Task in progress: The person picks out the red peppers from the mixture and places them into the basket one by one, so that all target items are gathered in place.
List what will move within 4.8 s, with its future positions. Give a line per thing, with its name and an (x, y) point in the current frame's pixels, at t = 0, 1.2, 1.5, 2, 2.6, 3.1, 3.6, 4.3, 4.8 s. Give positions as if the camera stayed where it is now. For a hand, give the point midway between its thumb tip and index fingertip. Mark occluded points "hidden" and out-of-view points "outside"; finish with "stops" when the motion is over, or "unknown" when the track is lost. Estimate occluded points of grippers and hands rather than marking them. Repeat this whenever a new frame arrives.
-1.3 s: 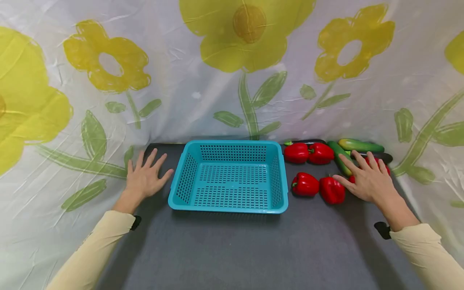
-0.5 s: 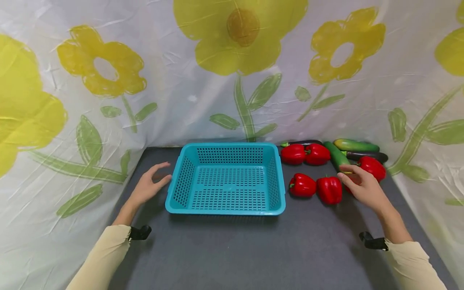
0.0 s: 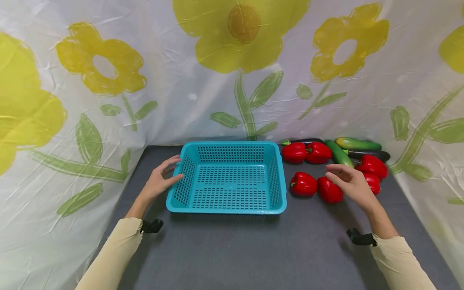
red bell pepper: (304, 184) (304, 184) (304, 184) (304, 184) (302, 183) (301, 184) (299, 184) (297, 179) (299, 174)
right hand: (320, 171) (297, 173) (294, 174) (290, 175) (289, 179) (287, 180) (287, 179) (291, 174) (295, 168)

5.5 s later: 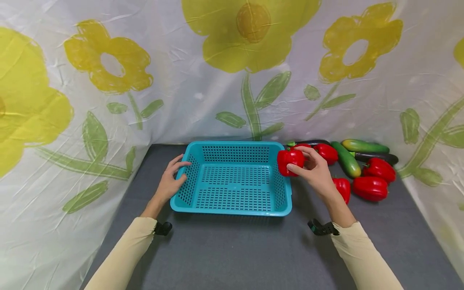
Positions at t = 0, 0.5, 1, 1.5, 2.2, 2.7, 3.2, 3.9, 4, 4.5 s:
red bell pepper: (291, 163) (282, 158) (271, 157) (255, 158) (241, 156) (230, 153) (222, 158) (219, 166) stops
right hand: (286, 156) (278, 151) (267, 150) (251, 152) (237, 149) (226, 147) (218, 153) (215, 161) stops

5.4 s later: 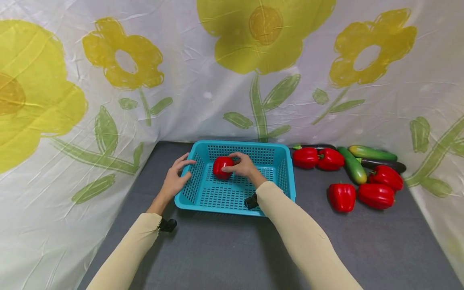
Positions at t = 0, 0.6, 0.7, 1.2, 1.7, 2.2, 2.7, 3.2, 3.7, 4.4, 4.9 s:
right hand: (221, 162) (230, 157) (231, 157) (240, 155) (254, 157) (271, 155) (298, 150) (320, 156) (332, 169) (330, 180) (326, 185)

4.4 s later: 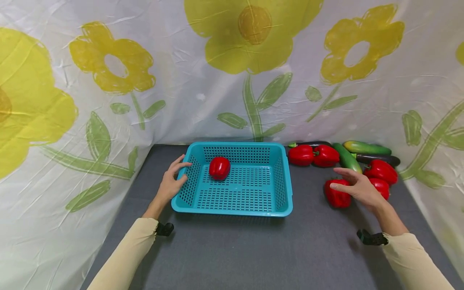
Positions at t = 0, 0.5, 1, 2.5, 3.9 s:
red bell pepper: (338, 193) (337, 193) (334, 193) (324, 182) (305, 161)
right hand: (326, 177) (323, 182) (322, 182) (313, 172) (298, 155)

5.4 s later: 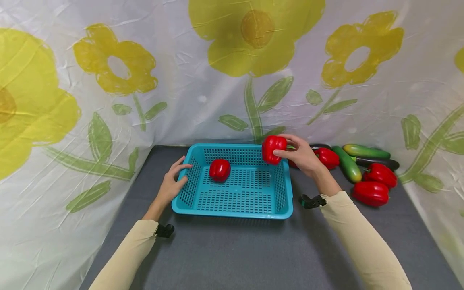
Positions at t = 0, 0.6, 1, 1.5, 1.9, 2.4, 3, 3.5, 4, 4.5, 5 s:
red bell pepper: (274, 150) (259, 151) (253, 152) (241, 156) (240, 160) (239, 165) (240, 169) (240, 172) stops
right hand: (270, 144) (257, 145) (250, 146) (238, 150) (236, 153) (235, 158) (235, 163) (236, 165) (238, 162) (241, 160) (246, 158)

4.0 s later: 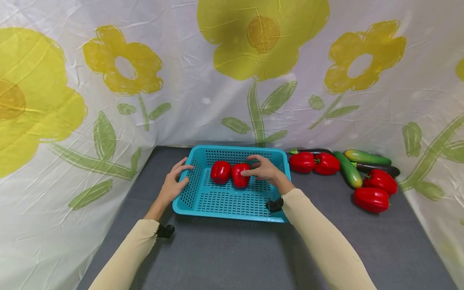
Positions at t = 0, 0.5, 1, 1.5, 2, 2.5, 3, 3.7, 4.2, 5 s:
right hand: (239, 165) (243, 162) (248, 160) (257, 160) (271, 158) (290, 159) (306, 167) (329, 178) (350, 181) (378, 188)

